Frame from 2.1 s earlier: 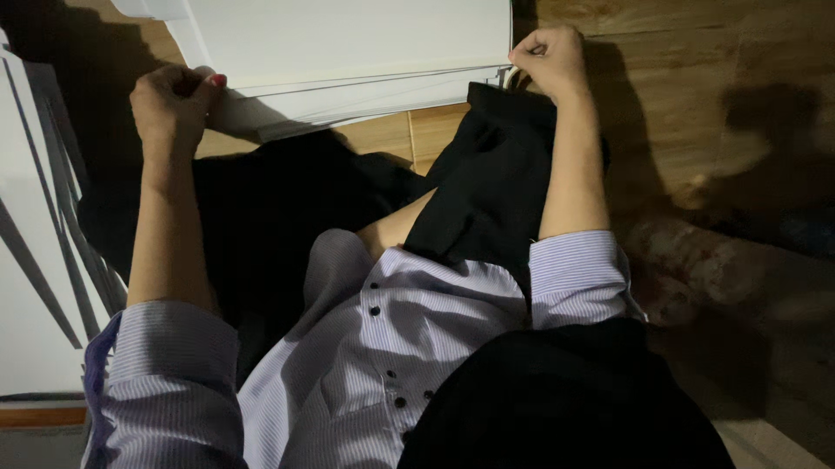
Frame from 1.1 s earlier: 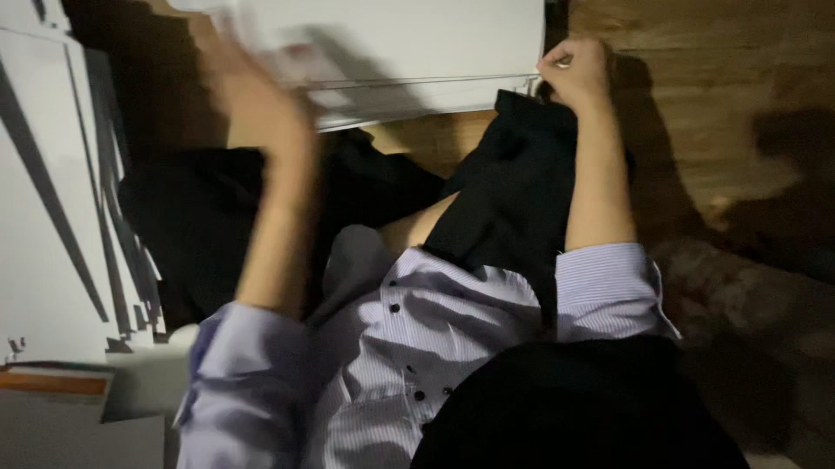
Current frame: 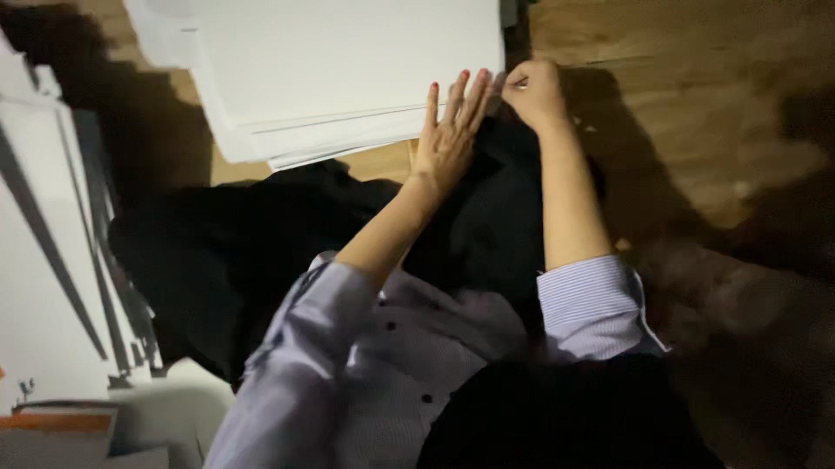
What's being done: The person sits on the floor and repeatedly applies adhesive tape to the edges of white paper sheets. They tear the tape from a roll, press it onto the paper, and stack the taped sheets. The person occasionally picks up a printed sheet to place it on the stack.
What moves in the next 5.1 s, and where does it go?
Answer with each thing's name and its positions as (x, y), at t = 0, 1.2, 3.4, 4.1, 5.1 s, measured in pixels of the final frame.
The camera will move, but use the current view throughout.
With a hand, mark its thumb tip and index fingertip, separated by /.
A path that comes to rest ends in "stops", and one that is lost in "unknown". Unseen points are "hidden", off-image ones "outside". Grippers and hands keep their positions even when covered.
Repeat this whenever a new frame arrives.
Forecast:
white tape roll: hidden (508, 113) (250, 279) (388, 263) (457, 226)
white sheet with colorful printed side: (350, 46) (342, 10) outside (105, 308) (164, 227)
left hand: (473, 133)/(484, 83) (381, 110)/(369, 74) outside outside (19, 261)/outside
right hand: (504, 85)/(502, 86) (511, 43)/(565, 24) (193, 255)/(212, 257) (339, 241)/(349, 240) (405, 172)/(417, 179)

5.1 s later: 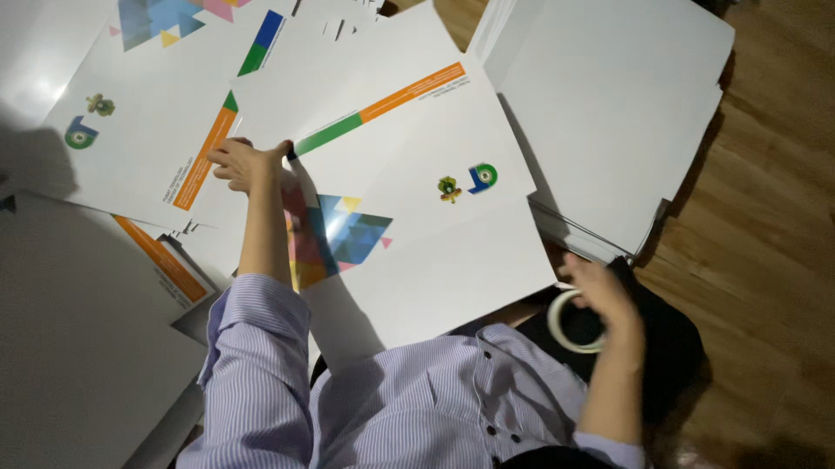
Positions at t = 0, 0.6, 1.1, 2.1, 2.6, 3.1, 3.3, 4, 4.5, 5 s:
white tape roll: (578, 320) (513, 154) (575, 174) (632, 251) (649, 260) (608, 263) (596, 257) (553, 250) (545, 243) (510, 213)
white sheet with colorful printed side: (385, 189) (384, 183) (436, 144) (532, 167) (355, 77) (153, 100) (283, 135) stops
left hand: (285, 147)/(242, 147) (288, 149)/(245, 144) (292, 65)/(284, 82) (376, 13)/outside outside (70, 98)/outside (322, 182)/(286, 144) (524, 236)/(523, 228) (535, 233)/(530, 230) (460, 177)/(473, 160)
right hand: (567, 260)/(562, 271) (493, 98)/(496, 110) (578, 104)/(581, 94) (658, 199)/(659, 207) (724, 209)/(672, 189) (658, 219)/(630, 210) (639, 219)/(622, 214) (567, 234)/(561, 229) (541, 234)/(543, 231) (506, 186)/(508, 192)

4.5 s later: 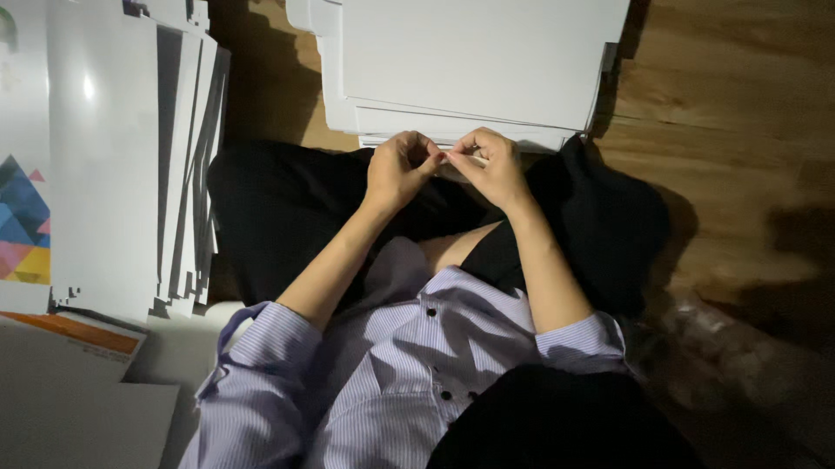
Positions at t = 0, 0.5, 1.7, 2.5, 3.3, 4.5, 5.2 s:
white tape roll: (459, 165) (411, 139) (377, 134) (378, 139) (567, 150) (613, 155) (605, 154)
left hand: (443, 159)/(437, 154) (335, 117)/(341, 89) (325, 110)/(338, 95) (338, 95)/(332, 103) (360, 96)/(349, 101) (353, 96)/(341, 99) (354, 96)/(343, 99)
right hand: (450, 156)/(453, 150) (395, 107)/(399, 115) (356, 94)/(357, 97) (358, 93)/(362, 103) (548, 125)/(548, 125) (595, 123)/(601, 128) (591, 121)/(597, 125)

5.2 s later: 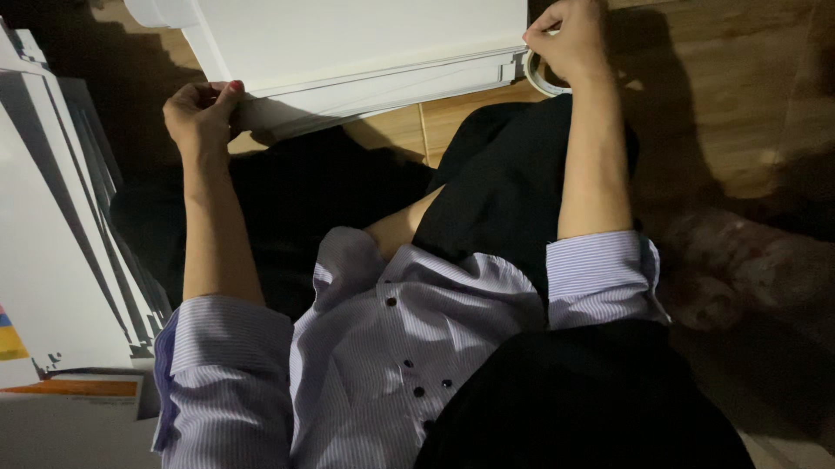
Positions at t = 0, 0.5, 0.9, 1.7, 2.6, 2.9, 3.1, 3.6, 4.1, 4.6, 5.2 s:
white tape roll: (551, 68) (549, 69) (547, 67) (541, 65) hidden hidden hidden hidden (551, 37) (557, 15) (479, 113)
white sheet with colorful printed side: (368, 31) (368, 31) (368, 31) (368, 31) (368, 31) (368, 31) (368, 31) (368, 31) (368, 31) (368, 31) outside
left hand: (239, 83)/(229, 90) (240, 84)/(229, 92) (238, 83)/(227, 91) (237, 81)/(227, 89) (399, 108)/(362, 37) (335, 89)/(255, 63) (468, 96)/(459, 8) (494, 44)/(519, 4) (506, 95)/(518, 9) (383, 98)/(364, 29) (323, 63)/(331, 62)
right hand: (524, 31)/(532, 34) (523, 30)/(529, 35) (524, 32)/(529, 37) (523, 31)/(527, 40) (525, 2)/(528, 17) (530, 5)/(520, 11) (527, 10)/(519, 12) (527, 11)/(523, 14) outside outside (381, 110)/(386, 44)

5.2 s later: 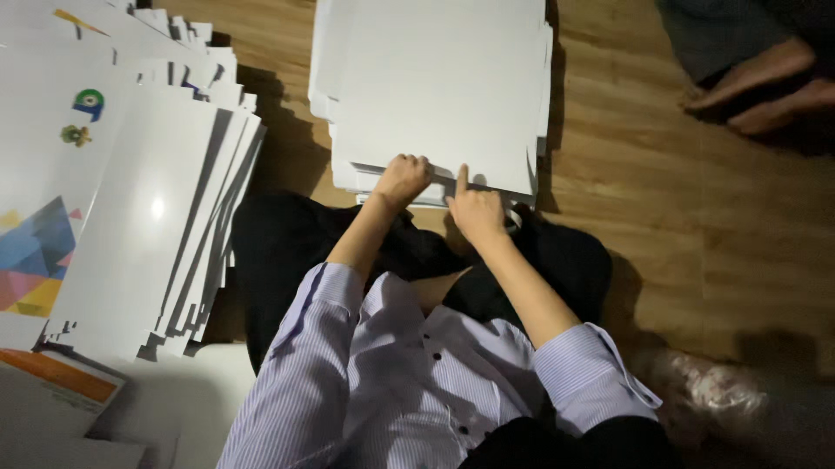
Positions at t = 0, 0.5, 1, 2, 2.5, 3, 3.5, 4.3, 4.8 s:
white tape roll: (513, 219) (500, 142) (420, 111) (547, 219) (534, 225) (533, 212) (547, 208) (472, 227) (372, 194)
white sheet with colorful printed side: (441, 76) (388, 46) (216, 92) (111, 239) stops
left hand: (418, 171)/(423, 172) (364, 175)/(293, 147) (168, 210)/(187, 179) (29, 218)/outside (372, 181)/(352, 136) (375, 179)/(365, 135) (382, 177)/(374, 139) (420, 235)/(411, 228) (340, 179)/(342, 174)
right hand: (448, 204)/(465, 168) (522, 94)/(520, 91) (392, 31)/(429, 45) (552, 170)/(549, 191) (521, 193)/(542, 190) (520, 197)/(541, 191) (579, 173)/(560, 181) (457, 217)/(460, 211) (363, 166)/(363, 161)

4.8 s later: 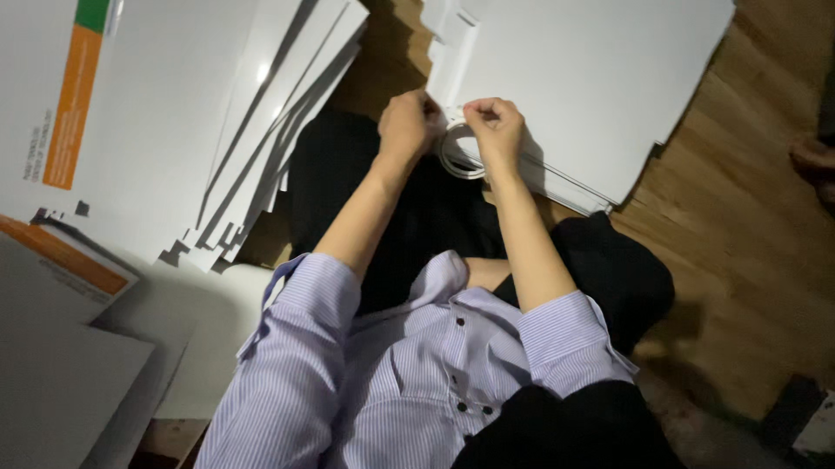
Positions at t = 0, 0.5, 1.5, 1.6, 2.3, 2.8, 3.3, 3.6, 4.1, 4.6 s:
white tape roll: (465, 150) (460, 146) (457, 146) (457, 146) (459, 150) (570, 180) (649, 214) (660, 232) (644, 223) (634, 225)
left hand: (434, 117)/(438, 112) (441, 104)/(440, 108) (441, 107)/(441, 107) (444, 106)/(440, 107) (449, 105)/(439, 103) stops
right hand: (468, 111)/(470, 106) (466, 105)/(464, 104) (467, 107)/(461, 105) (466, 108)/(462, 106) (460, 111)/(477, 84) (564, 146)/(565, 153) (641, 197)/(641, 198) (653, 208)/(652, 210) (646, 203)/(643, 203) (636, 204)/(637, 204)

